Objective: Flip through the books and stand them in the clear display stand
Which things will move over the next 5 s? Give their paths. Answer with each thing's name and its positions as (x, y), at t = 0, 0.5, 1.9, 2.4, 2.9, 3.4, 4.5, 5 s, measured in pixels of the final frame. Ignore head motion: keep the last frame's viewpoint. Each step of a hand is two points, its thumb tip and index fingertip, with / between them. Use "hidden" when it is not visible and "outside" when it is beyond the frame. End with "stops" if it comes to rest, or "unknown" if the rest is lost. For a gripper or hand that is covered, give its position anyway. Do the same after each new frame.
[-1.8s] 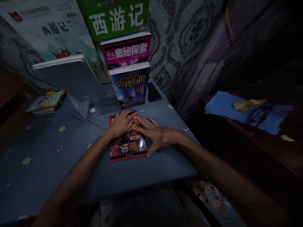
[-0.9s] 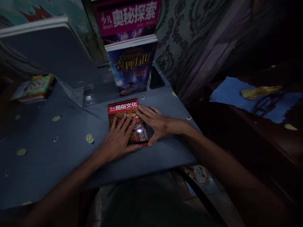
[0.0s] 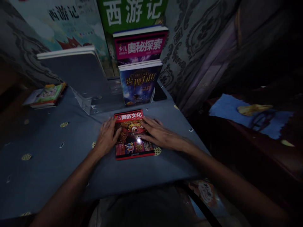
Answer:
left hand: (121, 128)/(118, 118) (117, 121)/(118, 119) (111, 117)/(112, 118) (117, 126)/(116, 119) (124, 132)/(122, 122) (125, 132)/(122, 122) (115, 129)/(115, 121) (110, 121)/(106, 115)
right hand: (140, 137)/(137, 122) (135, 125)/(132, 113) (135, 121)/(129, 112) (136, 129)/(133, 115) (130, 147)/(125, 141) (134, 127)/(132, 117) (143, 161)/(136, 133) (128, 127)/(128, 115)

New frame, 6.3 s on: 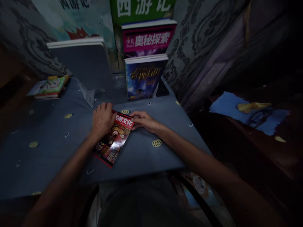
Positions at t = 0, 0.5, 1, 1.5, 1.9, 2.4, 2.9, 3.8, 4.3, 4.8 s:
left hand: (115, 112)/(115, 108) (133, 129)/(129, 128) (133, 127)/(129, 130) (134, 128)/(130, 130) (127, 133)/(129, 131) (116, 148)/(117, 138) (122, 152)/(123, 145) (122, 153)/(123, 146) (112, 143)/(114, 137) (95, 128)/(93, 124)
right hand: (128, 121)/(129, 118) (137, 116)/(133, 118) (138, 111)/(132, 109) (139, 111)/(132, 110) (136, 123)/(128, 121) (122, 116)/(118, 111) (121, 119)/(116, 114) (123, 149)/(112, 123) (125, 154)/(112, 124) (126, 155)/(112, 125)

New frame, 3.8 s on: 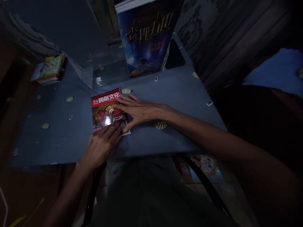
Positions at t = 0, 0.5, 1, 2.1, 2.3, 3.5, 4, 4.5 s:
red book with mask cover: (109, 114) (110, 114) (109, 116) (99, 99) (101, 98) (56, 3) (58, 1) (72, 19)
left hand: (121, 135)/(123, 129) (109, 125)/(113, 119) (93, 111)/(92, 106) (80, 106)/(83, 100) (81, 105)/(84, 99) (15, 5)/outside (27, 14)/outside (43, 30)/(40, 23)
right hand: (123, 132)/(110, 105) (125, 136)/(111, 106) (126, 137)/(111, 107) (122, 103)/(118, 103) (123, 104)/(119, 106) (83, 34)/outside (88, 35)/outside (97, 43)/(86, 16)

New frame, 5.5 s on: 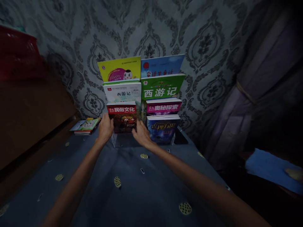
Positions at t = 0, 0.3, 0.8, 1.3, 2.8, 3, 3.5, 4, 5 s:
light green book with guitar boy cover: (84, 125) (84, 125) (84, 125) (84, 125) (86, 126) (88, 131) (89, 151) (89, 156) (112, 187)
left hand: (112, 119)/(112, 116) (111, 119)/(112, 116) (111, 119)/(112, 116) (111, 121)/(112, 117) (90, 134)/(89, 130) (86, 142)/(88, 136) (75, 171)/(84, 159) (82, 150)/(81, 146) (110, 166)/(110, 157)
right hand: (133, 129)/(134, 120) (133, 128)/(134, 119) (133, 129)/(132, 120) (132, 129)/(134, 117) (131, 174)/(126, 171) (130, 174)/(125, 171) (129, 175)/(124, 173) (129, 175)/(124, 173) (153, 165)/(151, 157)

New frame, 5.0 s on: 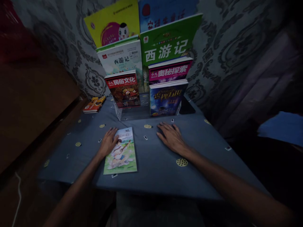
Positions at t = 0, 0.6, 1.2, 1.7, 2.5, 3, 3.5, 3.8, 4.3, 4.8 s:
light green book with guitar boy cover: (121, 150) (158, 155) (160, 153) (166, 153) (162, 155) (168, 156) (172, 157) (172, 157) (169, 158) (169, 158)
left hand: (118, 135)/(118, 129) (145, 132)/(145, 126) (148, 154)/(149, 133) (153, 151)/(153, 133) (181, 157)/(176, 148) (183, 156)/(178, 150) (186, 156)/(180, 151) stops
right hand: (157, 132)/(155, 127) (160, 131)/(155, 129) (170, 129)/(163, 126) (172, 128)/(166, 126) (173, 131)/(168, 134) (179, 135)/(172, 134) (184, 133)/(179, 135) (185, 136)/(181, 139) (188, 153)/(180, 145) (187, 149)/(181, 146)

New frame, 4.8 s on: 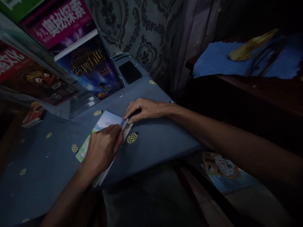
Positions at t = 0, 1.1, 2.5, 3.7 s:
left hand: (123, 130)/(124, 129) (122, 131)/(123, 130) (121, 132)/(123, 132) (100, 146)/(104, 131)

